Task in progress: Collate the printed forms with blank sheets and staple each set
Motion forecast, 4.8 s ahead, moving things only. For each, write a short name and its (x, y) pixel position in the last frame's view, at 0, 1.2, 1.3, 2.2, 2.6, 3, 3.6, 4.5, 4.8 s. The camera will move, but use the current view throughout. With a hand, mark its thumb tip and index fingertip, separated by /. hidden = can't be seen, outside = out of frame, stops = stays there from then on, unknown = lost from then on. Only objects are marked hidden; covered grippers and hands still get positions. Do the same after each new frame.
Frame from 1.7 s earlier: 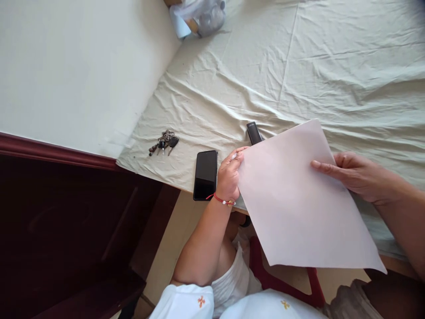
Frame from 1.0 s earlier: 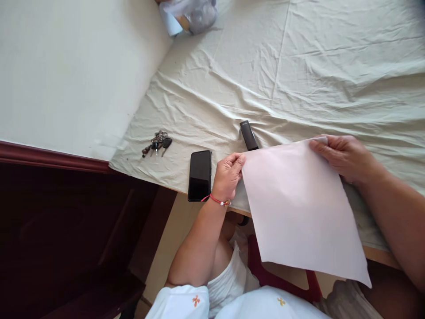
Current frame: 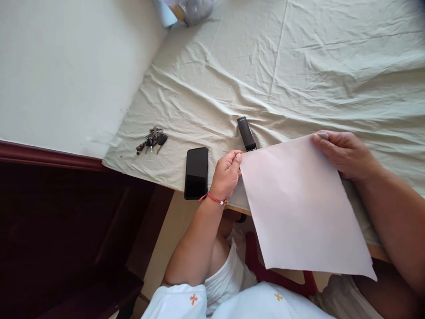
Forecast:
stack of printed forms and blank sheets: (303, 206) (302, 204) (301, 203) (301, 204) (302, 199) (306, 203) (311, 206) stops
left hand: (246, 152)/(247, 158) (247, 156)/(244, 165) (247, 158)/(243, 165) (249, 155)/(245, 165) (249, 156)/(242, 166) (249, 154)/(242, 167) (248, 151)/(248, 160) (243, 146)/(248, 141) (239, 154)/(259, 144)
right hand: (312, 139)/(315, 150) (314, 135)/(311, 142) (314, 135)/(310, 142) (313, 137)/(309, 141) (319, 131)/(319, 143) (319, 134)/(325, 146) (320, 135)/(325, 144) (322, 133)/(329, 142) (322, 134)/(329, 143)

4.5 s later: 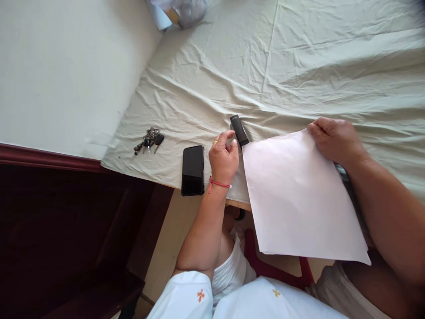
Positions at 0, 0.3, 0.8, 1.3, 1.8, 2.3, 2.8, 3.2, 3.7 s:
stack of printed forms and blank sheets: (300, 197) (301, 197) (314, 202) (306, 176) (314, 171) (272, 162) (215, 132) (324, 170) (321, 170)
blank white sheet: hidden hidden hidden hidden (322, 158) (336, 156) (322, 177) hidden hidden
left hand: (236, 142)/(240, 137) (232, 150)/(251, 139) (235, 144)/(242, 135) (265, 159)/(272, 161) (278, 148)/(274, 147) (250, 140)/(248, 131) (232, 127)/(236, 119) (278, 149)/(272, 144) (273, 154)/(267, 146)
right hand: (310, 127)/(316, 136) (309, 128)/(316, 136) (314, 126)/(320, 138) (374, 103)/(363, 122) (350, 140)/(346, 134) (379, 137)/(369, 134) (346, 143)/(336, 144) (339, 163)/(329, 149) (359, 130)/(345, 138)

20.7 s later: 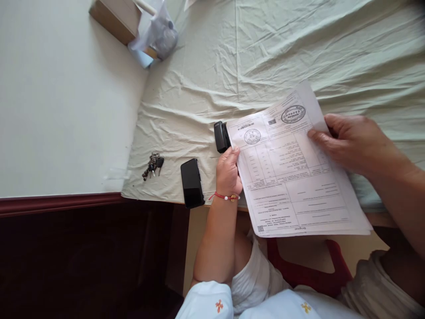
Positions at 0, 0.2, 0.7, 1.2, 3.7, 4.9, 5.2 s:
stack of printed forms and blank sheets: (292, 167) (288, 167) (289, 166) (282, 153) (281, 139) (288, 125) (287, 125)
left hand: (241, 145)/(243, 145) (240, 144)/(241, 145) (240, 143)/(242, 144) (227, 140)/(228, 136) unknown

